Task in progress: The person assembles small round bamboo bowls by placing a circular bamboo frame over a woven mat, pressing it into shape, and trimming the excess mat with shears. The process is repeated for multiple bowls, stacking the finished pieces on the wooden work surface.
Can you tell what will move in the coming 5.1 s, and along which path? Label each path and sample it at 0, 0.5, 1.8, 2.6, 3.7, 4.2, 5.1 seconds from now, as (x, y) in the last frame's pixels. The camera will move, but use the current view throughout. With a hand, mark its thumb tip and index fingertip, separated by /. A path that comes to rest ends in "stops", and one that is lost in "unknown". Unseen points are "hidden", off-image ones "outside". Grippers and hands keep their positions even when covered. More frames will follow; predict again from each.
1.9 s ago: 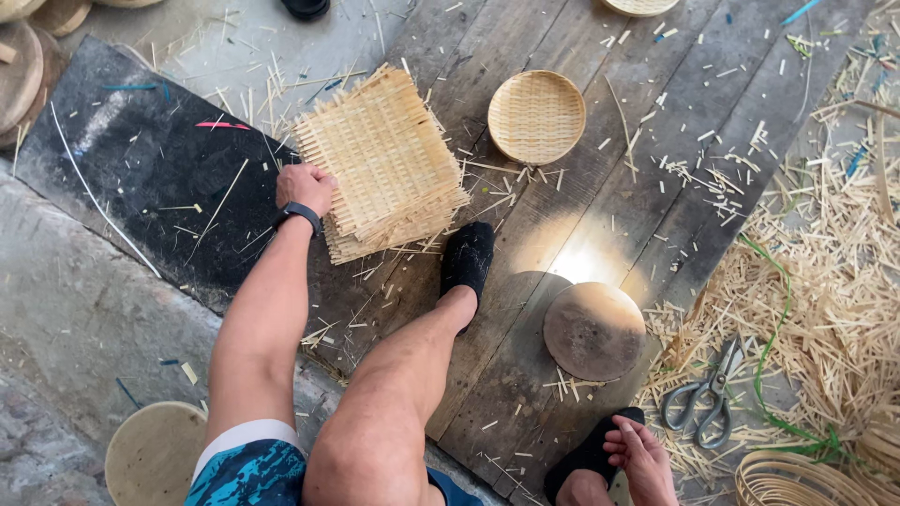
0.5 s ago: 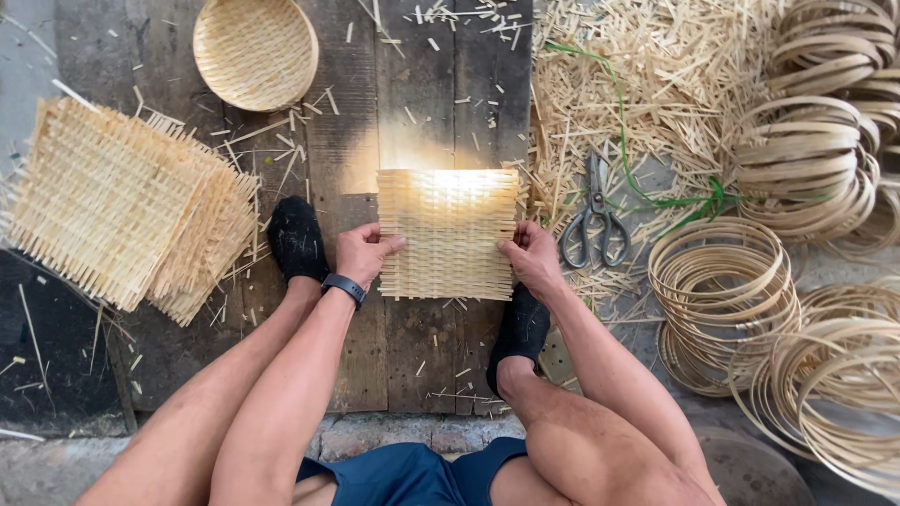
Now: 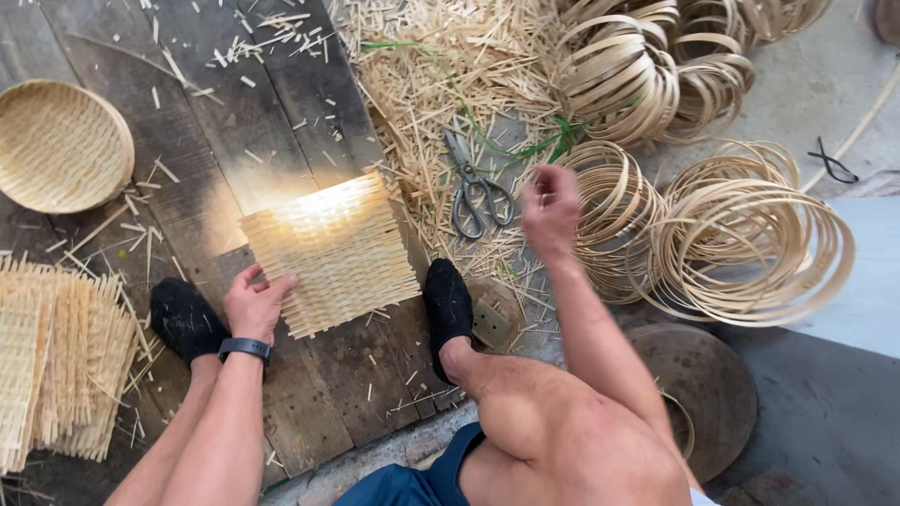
thin bamboo ring: hidden (581, 190) (341, 265) (332, 244) (340, 246) (346, 247) (351, 250)
left hand: (295, 279)/(263, 265) (261, 262)/(202, 255) (257, 236)/(263, 272) (221, 251)/(266, 257) (284, 257)/(277, 254) (296, 260)/(287, 255) (303, 266)/(294, 261)
right hand: (525, 187)/(535, 175) (586, 242)/(586, 233) (385, 164)/(419, 201) (393, 184)/(386, 199) (390, 224)/(395, 212) (393, 227)/(397, 217) (399, 229)/(405, 218)

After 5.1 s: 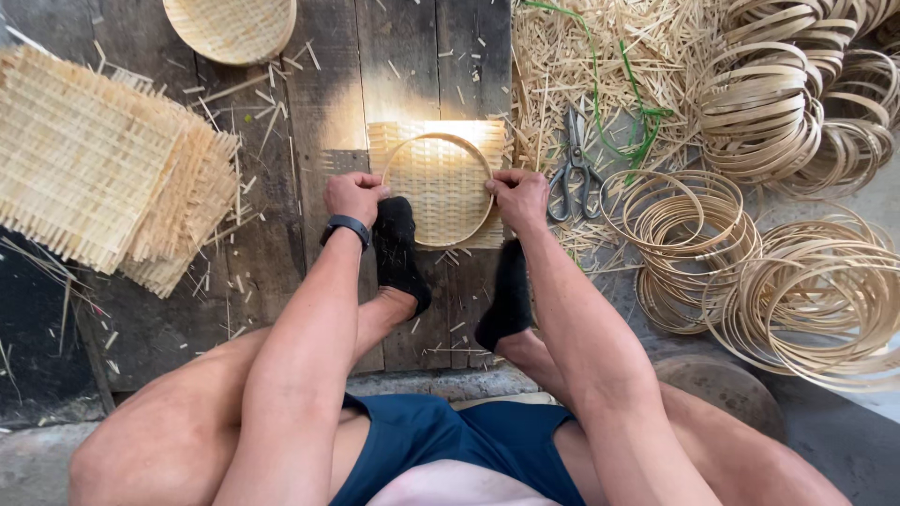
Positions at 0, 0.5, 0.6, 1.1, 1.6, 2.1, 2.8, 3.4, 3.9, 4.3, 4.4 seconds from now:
woven bamboo mat: (439, 184) (439, 184) (457, 163) (454, 167) (440, 150) (433, 167) hidden hidden hidden hidden hidden
thin bamboo ring: (437, 190) (443, 190) (448, 180) (449, 184) (437, 172) (428, 182) (431, 173) (448, 178) (456, 177) stops
round wooden mold: hidden hidden hidden hidden hidden hidden (431, 172) (449, 178) (457, 177) stops
metal shears: (575, 166) (575, 166) (575, 166) (575, 166) (575, 166) (575, 166) (565, 160) (557, 215) (523, 172) (518, 166) (528, 169)
left hand: (386, 191)/(379, 183) (407, 152)/(397, 144) (441, 131)/(433, 117) (441, 126)/(439, 125) (430, 117)/(430, 119) (422, 130)/(418, 120) (422, 220)/(424, 191) (468, 209)/(477, 140) (481, 206)/(461, 139) (474, 215)/(481, 148) (463, 218)/(483, 154)
right hand: (491, 184)/(499, 175) (491, 180)/(499, 183) (457, 211)/(458, 236) (442, 233)/(442, 253) (441, 111)/(443, 107) (500, 89)/(493, 89) (551, 199)/(576, 183) (542, 224)/(561, 228) (528, 191)/(556, 180) (544, 183)/(552, 168) (541, 180)/(558, 173)

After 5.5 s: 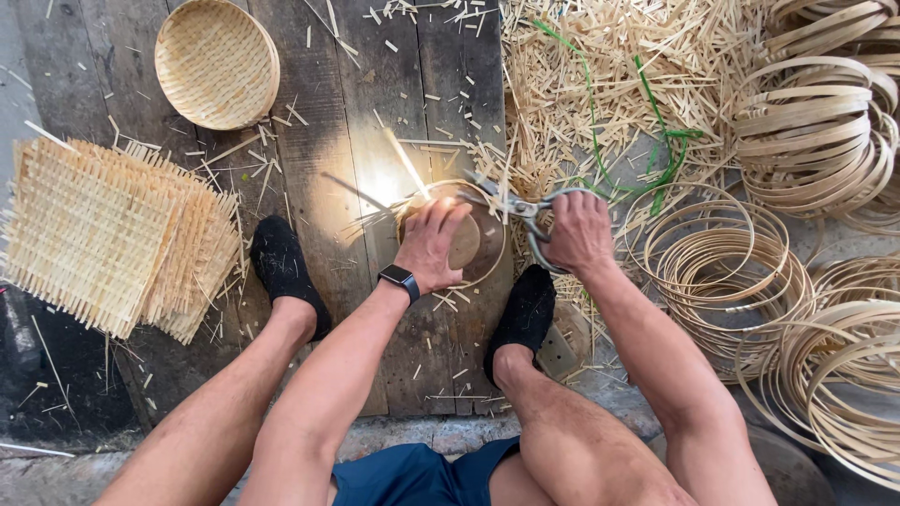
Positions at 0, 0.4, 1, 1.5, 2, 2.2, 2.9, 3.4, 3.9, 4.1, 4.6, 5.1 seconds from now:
thin bamboo ring: (451, 235) (450, 233) (458, 236) (451, 239) (437, 235) (445, 236) (441, 236) (439, 236) (461, 238) (470, 244) (464, 248) (464, 249)
round wooden mold: (453, 236) (452, 234) (458, 239) (453, 242) (440, 236) (446, 238) (442, 240) (440, 241) (462, 242) (469, 251) stops
metal shears: (526, 209) (530, 212) (527, 209) (522, 210) (528, 212) (515, 214) (523, 215) (521, 210) (584, 180) stops
left hand: (459, 270)/(466, 204) (480, 259)/(445, 196) (474, 264)/(470, 202) (448, 283)/(479, 221) (471, 262)/(450, 203) (464, 273)/(467, 211) (456, 278)/(471, 221) (430, 286)/(475, 237) (475, 214)/(438, 181) (466, 196)/(455, 190) (465, 194)/(459, 191) (424, 228)/(415, 223)
right hand: (544, 226)/(567, 206) (549, 231)/(576, 212) (541, 230)/(565, 207) (537, 229)/(564, 206) (544, 234)/(567, 206) (531, 233)/(554, 216) (554, 227)/(567, 213) (555, 216)/(563, 211) (545, 227)/(554, 218) (511, 234)/(522, 226) (510, 232)/(516, 226) (513, 249)/(515, 251)

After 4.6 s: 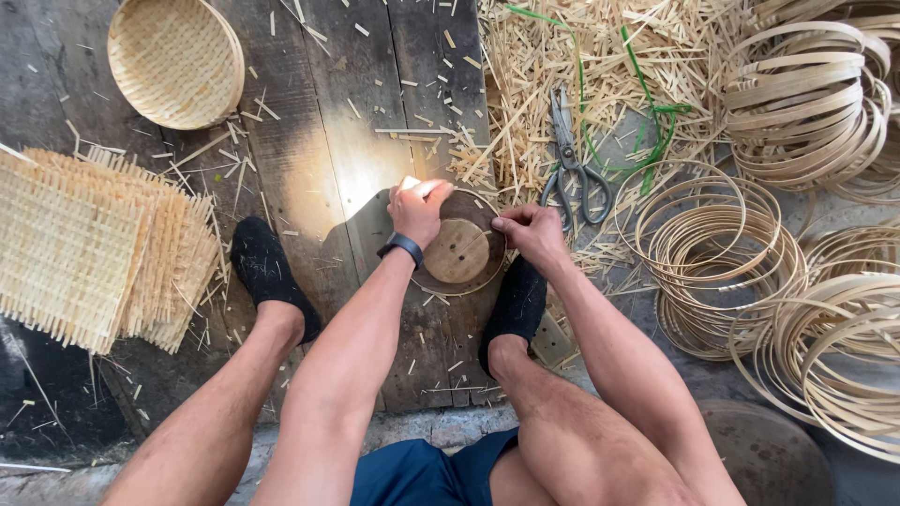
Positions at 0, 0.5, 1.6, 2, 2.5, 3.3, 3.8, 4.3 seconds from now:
woven bamboo mat: hidden hidden (441, 232) (457, 217) (408, 218) (149, 55) (163, 63) (159, 63)
thin bamboo ring: (450, 242) (451, 243) (446, 237) (461, 220) (406, 218) (141, 55) (155, 62) (146, 67)
round wooden mold: (453, 246) (454, 245) (465, 238) (487, 228) (547, 231) (555, 261) (561, 260) (467, 227)
left hand: (449, 186)/(443, 183) (410, 223)/(401, 218) (428, 259)/(422, 227) (424, 217)/(430, 191) (465, 232)/(424, 198) (206, 128)/(204, 111) (218, 136)/(216, 114) (412, 218)/(415, 201)
right hand: (497, 222)/(504, 216) (502, 240)/(504, 242) (473, 262)/(511, 203) (483, 254)/(506, 201) (570, 247)/(556, 217) (573, 275)/(558, 248) (579, 273)/(564, 248) (503, 225)/(476, 215)

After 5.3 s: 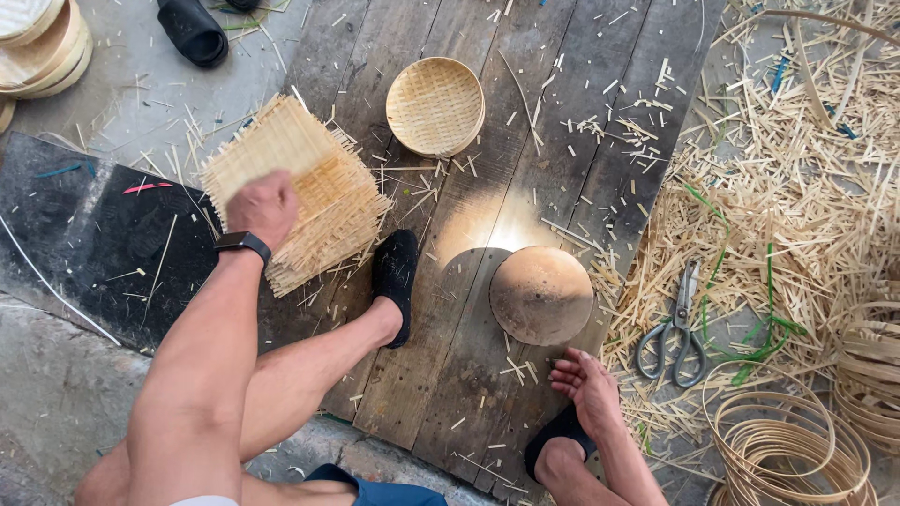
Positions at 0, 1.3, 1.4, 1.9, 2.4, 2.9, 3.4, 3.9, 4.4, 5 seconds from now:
woven bamboo mat: (274, 166) (547, 292) (554, 291) stops
thin bamboo ring: hidden hidden hidden (803, 445) (662, 366) (590, 331) (562, 317) (554, 295) stops
left hand: (287, 184)/(287, 188) (502, 280)/(494, 272) (504, 282)/(493, 271) (500, 268)/(472, 233) (626, 300)/(626, 319) (543, 247)/(524, 274) (525, 244)/(505, 266) (511, 271)/(513, 257) (509, 270)/(509, 260) (506, 276)/(504, 262)
right hand: (587, 355)/(569, 351) (588, 320)/(600, 312) (614, 330)/(627, 322) (737, 441)/(747, 439) (768, 352)/(731, 353) (686, 301)/(670, 332) (655, 292)/(651, 328) (611, 314)/(622, 308) stops

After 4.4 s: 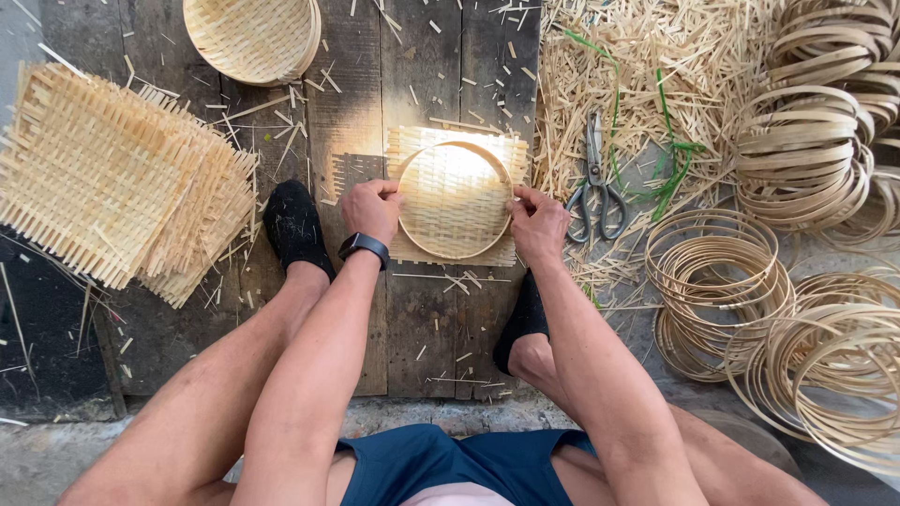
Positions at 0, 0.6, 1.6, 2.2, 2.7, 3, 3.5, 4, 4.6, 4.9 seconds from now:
woven bamboo mat: (454, 197) (454, 197) (454, 197) (472, 193) (469, 188) (468, 189) (465, 177) (457, 193) hidden hidden
thin bamboo ring: (454, 200) (456, 201) (451, 202) (465, 204) (465, 200) (462, 201) (459, 194) (454, 203) (447, 220) (446, 206)
left hand: (401, 195)/(397, 185) (402, 203)/(394, 189) (398, 199)/(391, 187) (467, 149)/(461, 133) (458, 143)/(459, 132) (456, 136)/(456, 133) (455, 141)/(458, 139) (444, 148)/(445, 150) (434, 258)/(445, 253) (466, 230)/(433, 175)
right hand: (511, 204)/(518, 190) (514, 199)/(521, 193) (510, 199)/(516, 191) (451, 250)/(449, 264) (453, 254)/(451, 268) (455, 257)/(454, 273) (487, 180)/(493, 166) (482, 146)/(471, 152) (631, 258)/(629, 258) (576, 242)/(601, 218)

